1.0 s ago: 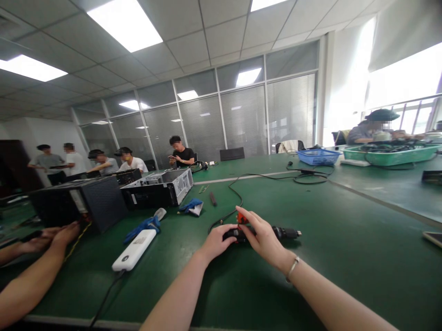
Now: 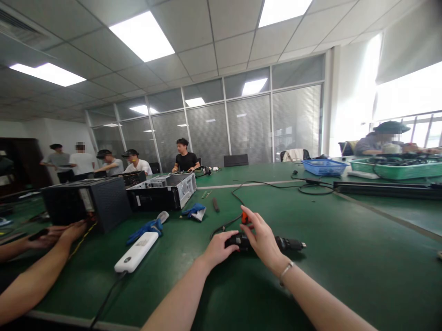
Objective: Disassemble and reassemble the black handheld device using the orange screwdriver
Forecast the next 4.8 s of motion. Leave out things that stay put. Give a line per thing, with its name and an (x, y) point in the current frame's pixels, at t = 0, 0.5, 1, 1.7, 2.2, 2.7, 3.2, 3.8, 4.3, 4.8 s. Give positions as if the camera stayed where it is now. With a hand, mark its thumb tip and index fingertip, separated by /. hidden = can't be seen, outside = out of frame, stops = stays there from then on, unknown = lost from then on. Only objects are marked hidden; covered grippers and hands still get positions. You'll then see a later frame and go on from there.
orange-handled screwdriver: (244, 219) (240, 214) (241, 219) (245, 220) (240, 221) (241, 222) (232, 229) (228, 229) (227, 230) (227, 234)
left hand: (238, 250)/(240, 233) (239, 250)/(241, 234) (240, 250)/(242, 234) (240, 252)/(239, 230) (240, 251)/(240, 230) (242, 252)/(236, 223) (237, 248)/(238, 233) (234, 246)/(237, 245) (235, 246)/(236, 243) unknown
right hand: (246, 227)/(242, 208) (242, 221)/(239, 201) (244, 225)/(238, 206) (247, 225)/(242, 207) (247, 229)/(242, 211) (243, 230)/(242, 211) (236, 237)/(229, 220) (233, 235)/(225, 220) (234, 236)/(223, 221) (231, 237)/(220, 221)

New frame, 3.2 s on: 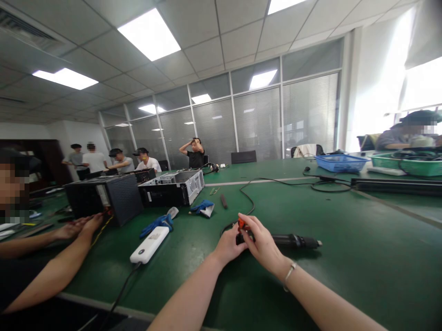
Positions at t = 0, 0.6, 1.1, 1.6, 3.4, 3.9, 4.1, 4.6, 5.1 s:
orange-handled screwdriver: (241, 224) (236, 225) (236, 225) (235, 229) (229, 221) (231, 222) (233, 222) (246, 283) (263, 284)
black corded handheld device: (275, 241) (274, 239) (274, 240) hidden hidden (269, 234) (270, 233) (269, 236) (273, 240)
left hand: (246, 244)/(247, 229) (243, 241)/(246, 240) (243, 241)/(245, 238) unknown
right hand: (245, 232)/(238, 216) (242, 230)/(234, 216) (243, 231)/(232, 216) (240, 232)/(229, 217) (235, 237)/(224, 217) (236, 232)/(225, 218) (238, 236)/(228, 220) (251, 294)/(233, 273) (288, 245)/(281, 229)

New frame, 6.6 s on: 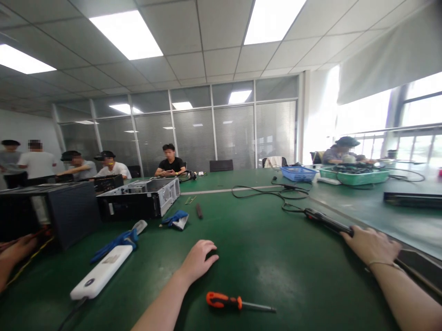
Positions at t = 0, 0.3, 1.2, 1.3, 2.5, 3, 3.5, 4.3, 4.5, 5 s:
black corded handheld device: (333, 224) (329, 220) (334, 217) (334, 218) (324, 210) (347, 231) stops
black plastic casing half: (333, 222) (328, 217) (333, 215) (332, 215) (320, 214) (311, 221) (314, 224) (249, 227) (230, 241) (237, 256)
left hand: (218, 257)/(219, 251) (217, 253)/(217, 248) (216, 251)/(217, 247) (216, 250)/(217, 247) (217, 255)/(218, 251) (217, 254)/(218, 250) (216, 253)/(218, 248) (217, 252)/(219, 242) (215, 252)/(215, 233) (222, 270)/(222, 254)
right hand: (342, 229)/(347, 234) (338, 227)/(341, 225) (337, 225)/(346, 226) (335, 224)/(345, 225) (326, 214)/(329, 215) (314, 229)/(319, 225) (328, 236)/(321, 226) (264, 235)/(254, 225) (250, 245)/(236, 235) (290, 225)/(292, 217)

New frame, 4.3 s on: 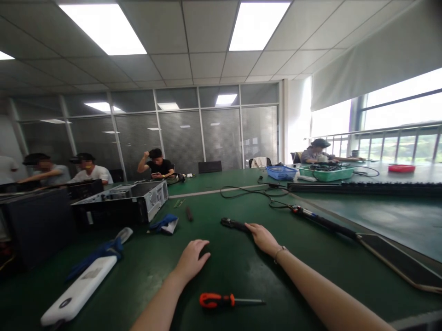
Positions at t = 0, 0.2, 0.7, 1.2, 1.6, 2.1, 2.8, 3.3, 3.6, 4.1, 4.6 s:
black corded handheld device: (325, 223) (325, 223) (325, 223) (318, 220) (291, 218) (252, 221) (234, 231) (232, 238) stops
black plastic casing half: (239, 226) (221, 241) (229, 256) (228, 255) (229, 255) stops
left hand: (209, 254)/(211, 244) (208, 254)/(207, 234) (215, 271)/(214, 255) (215, 270)/(215, 255) (216, 267)/(216, 253) (219, 272)/(218, 255) (219, 270)/(218, 254) (220, 272)/(218, 253) (217, 272)/(216, 254) stops
right hand: (253, 233)/(244, 224) (241, 244)/(228, 235) (277, 221)/(278, 213) (328, 224)/(324, 222) (303, 226)/(300, 217) (265, 227)/(260, 218) (247, 237)/(240, 226) (245, 243)/(237, 231) (246, 242)/(242, 233) (250, 237)/(247, 224) (248, 229)/(250, 234)

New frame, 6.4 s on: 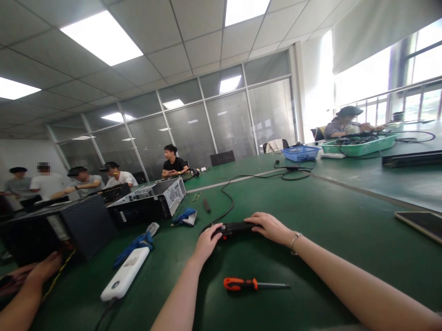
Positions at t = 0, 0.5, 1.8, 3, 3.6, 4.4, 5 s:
black corded handheld device: (239, 230) (244, 232) (245, 232) (245, 233) (249, 234) stops
black plastic casing half: (238, 225) (243, 227) (244, 228) (245, 229) (248, 230) stops
left hand: (220, 234)/(223, 225) (228, 247)/(228, 226) (229, 241)/(230, 225) (231, 245)/(229, 226) (233, 246)/(231, 227) (233, 245)/(230, 223) (234, 246)/(234, 229)
right hand: (254, 228)/(244, 221) (259, 229)/(251, 222) (260, 232)/(253, 225) (258, 235)/(249, 223) (261, 233)/(254, 223) (262, 234)/(254, 224) (263, 239)/(254, 226)

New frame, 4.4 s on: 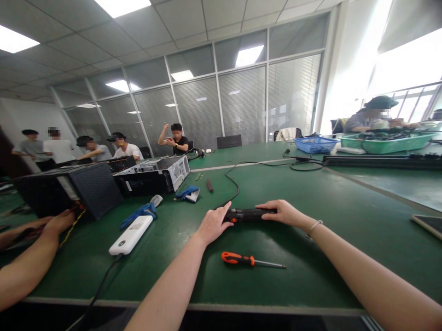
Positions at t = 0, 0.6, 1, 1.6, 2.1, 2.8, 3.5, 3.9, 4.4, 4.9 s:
orange-handled screwdriver: (247, 261) (247, 261) (247, 261) (247, 261) (247, 261) (247, 261) (247, 261) (243, 262) (249, 198) (241, 208)
left hand: (233, 224)/(232, 203) (234, 225)/(236, 209) (234, 226)/(233, 208) (234, 220)/(234, 208) (230, 218)/(231, 212) (229, 218)/(232, 215) (231, 218)/(229, 206) (231, 223)/(231, 210) stops
right hand: (263, 217)/(256, 207) (263, 222)/(256, 209) (260, 220)/(253, 208) (253, 218)/(248, 206) (239, 216)/(235, 212) (243, 217)/(239, 208) (239, 220)/(239, 223) (232, 260)/(234, 249) (248, 203)/(248, 186) (243, 213)/(237, 197)

